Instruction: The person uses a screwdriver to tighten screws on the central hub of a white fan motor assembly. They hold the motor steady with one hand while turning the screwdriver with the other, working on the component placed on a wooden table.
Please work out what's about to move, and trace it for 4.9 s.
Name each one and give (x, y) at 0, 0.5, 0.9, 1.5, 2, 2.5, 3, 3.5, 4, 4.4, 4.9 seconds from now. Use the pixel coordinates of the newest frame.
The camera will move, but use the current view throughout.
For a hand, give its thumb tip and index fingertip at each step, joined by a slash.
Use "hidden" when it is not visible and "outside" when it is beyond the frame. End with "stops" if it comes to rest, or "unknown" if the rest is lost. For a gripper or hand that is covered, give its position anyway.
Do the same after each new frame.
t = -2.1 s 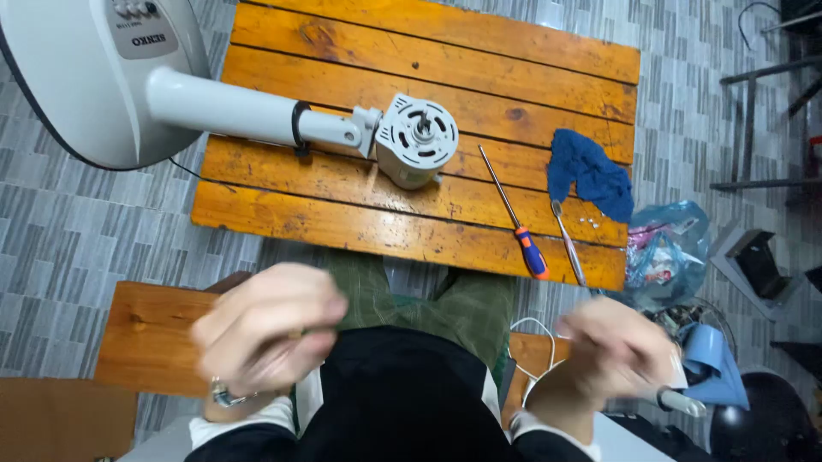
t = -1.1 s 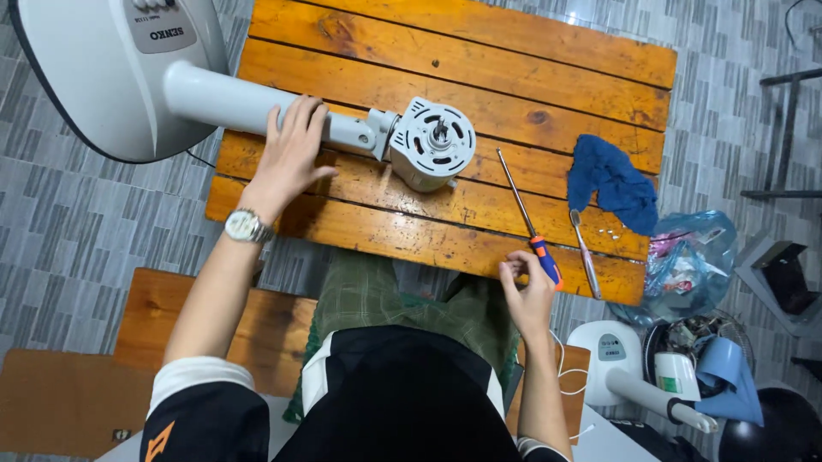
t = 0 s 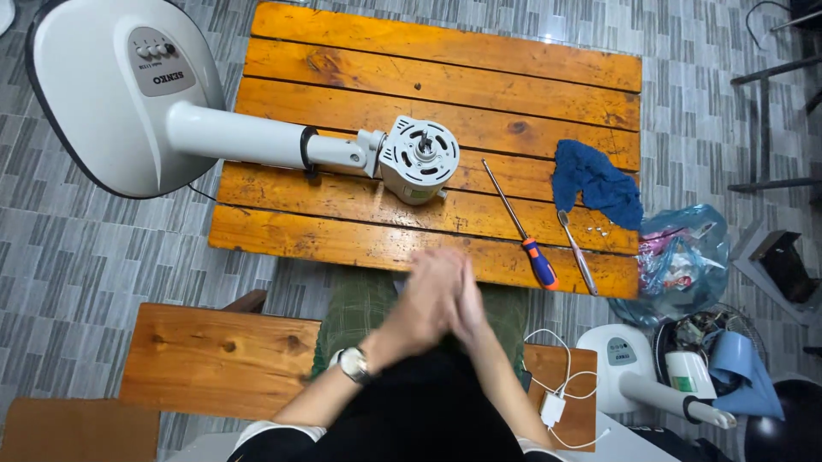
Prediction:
left hand: (459, 309)/(470, 270) (341, 260)/(353, 247) (407, 297)/(413, 294) (435, 310)/(434, 298) (451, 302)/(450, 292) (447, 288)/(450, 284) (445, 286)/(444, 287) (421, 289)/(421, 284) (429, 294)/(429, 256) (275, 178)/(282, 99) (282, 184)/(287, 149)
right hand: (462, 251)/(434, 243) (522, 267)/(517, 299) (610, 275)/(605, 279) (600, 236)/(612, 238) (590, 252)/(595, 253) (449, 290)/(457, 267) (472, 270)/(478, 257) (516, 257)/(533, 247) (440, 268)/(426, 263) (504, 231)/(496, 223) (423, 226)/(472, 166)

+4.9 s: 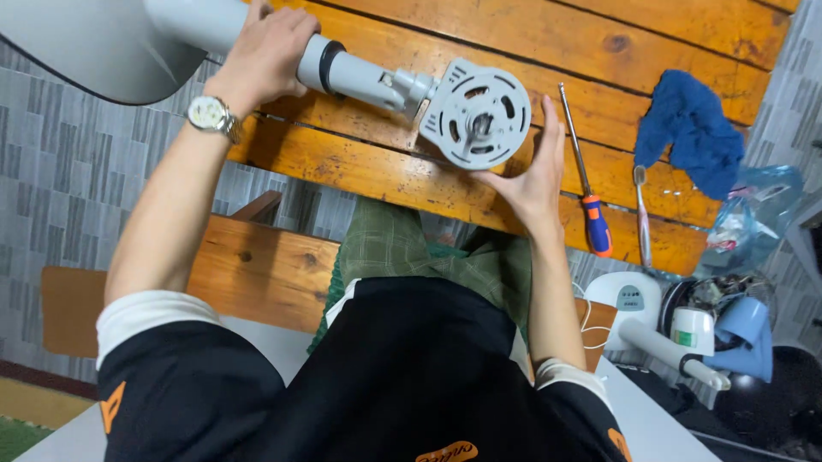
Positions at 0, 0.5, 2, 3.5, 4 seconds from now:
white Senko fan body with motor: (231, 31) (252, 97) (260, 111) stops
left hand: (302, 88)/(309, 42) (336, 149)/(338, 104) (424, 184)/(446, 146) (429, 174)/(436, 154) (430, 174)/(437, 151)
right hand: (470, 169)/(549, 100) (503, 202)/(554, 140) (490, 224)/(544, 147) (472, 230)/(549, 152) (475, 223)/(550, 149)

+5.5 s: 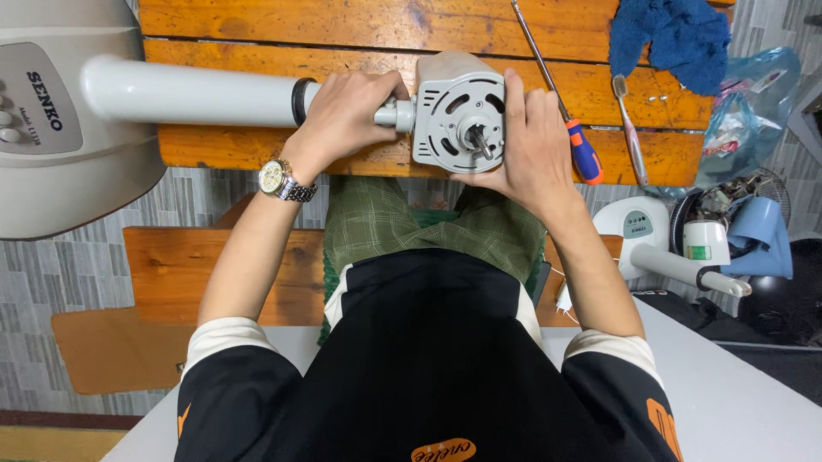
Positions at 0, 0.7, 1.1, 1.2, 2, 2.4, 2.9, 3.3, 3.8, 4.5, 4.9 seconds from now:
white Senko fan body with motor: (181, 95) (181, 94) (183, 92) (184, 93) (187, 88) (184, 83) (188, 83) (188, 87) (189, 86) stops
left hand: (398, 139)/(393, 104) (396, 135)/(393, 104) (396, 134)/(394, 101) (394, 136)/(393, 102) (386, 85)/(444, 100) (398, 113)/(443, 101) (381, 91)/(442, 103) (398, 105)/(439, 101) (395, 101)/(439, 98) stops
right hand: (448, 173)/(513, 73) (446, 169)/(515, 73) (451, 158)/(514, 66) (450, 149)/(512, 68) (451, 145)/(514, 61) (451, 142)/(513, 58) (451, 144)/(513, 62) (450, 145)/(513, 64) (452, 143)/(514, 61) stops

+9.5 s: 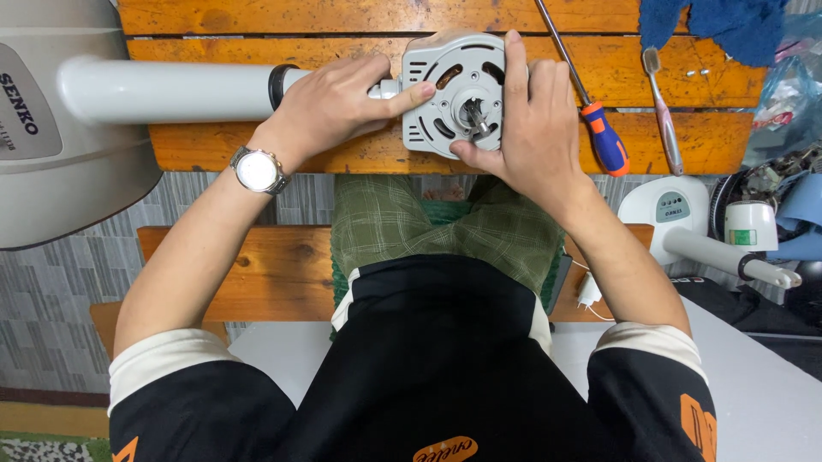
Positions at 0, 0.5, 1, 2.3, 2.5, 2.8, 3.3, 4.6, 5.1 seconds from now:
screwdriver with blue and orange handle: (578, 78) (578, 78) (578, 78) (578, 78) (578, 78) (578, 78) (578, 78) (516, 221) (515, 225)
small metal screw: hidden hidden hidden (514, 178) hidden hidden hidden (344, 187) (342, 196)
left hand: (380, 86)/(429, 89) (387, 91)/(428, 85) (387, 92)/(431, 55) (503, 194)/(509, 170) (518, 185)/(516, 176) (495, 186)/(496, 182) (453, 184)/(457, 177) (342, 193)/(350, 179) (343, 199)/(353, 190)
right hand: (447, 140)/(514, 41) (448, 138)/(513, 35) (502, 84)/outside (569, 155)/(505, 130) (562, 159)/(499, 131) (536, 163)/(491, 136) (548, 141)/(569, 117) (556, 251)/(574, 232) (556, 258)/(580, 236)

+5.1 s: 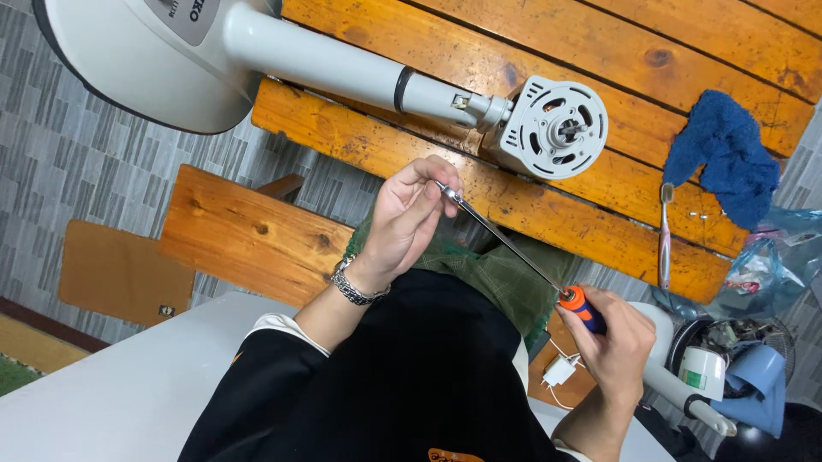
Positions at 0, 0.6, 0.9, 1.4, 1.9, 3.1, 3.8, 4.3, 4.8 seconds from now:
screwdriver with blue and orange handle: (537, 268) (536, 271) (537, 272) (533, 274) (535, 279) (552, 275) (642, 302) (715, 314) (781, 312)
small metal screw: (439, 185) (435, 191) (435, 191) (429, 193) (434, 201) (455, 161) (531, 105) (579, 105) (621, 111)
left hand: (441, 187)/(449, 184) (436, 192)/(444, 189) (436, 194)/(442, 191) (432, 197)/(438, 194) (434, 203)/(442, 199) (535, 263)/(547, 239) (637, 278)/(644, 272) (710, 293)/(720, 282) (522, 167)/(530, 160)
right hand: (558, 309)/(582, 297) (560, 307)/(584, 304) (559, 306)/(585, 302) (553, 306)/(577, 305) (553, 311)/(579, 305) (562, 305)/(587, 298) (692, 392)/(694, 369) (768, 411)/(772, 368) outside

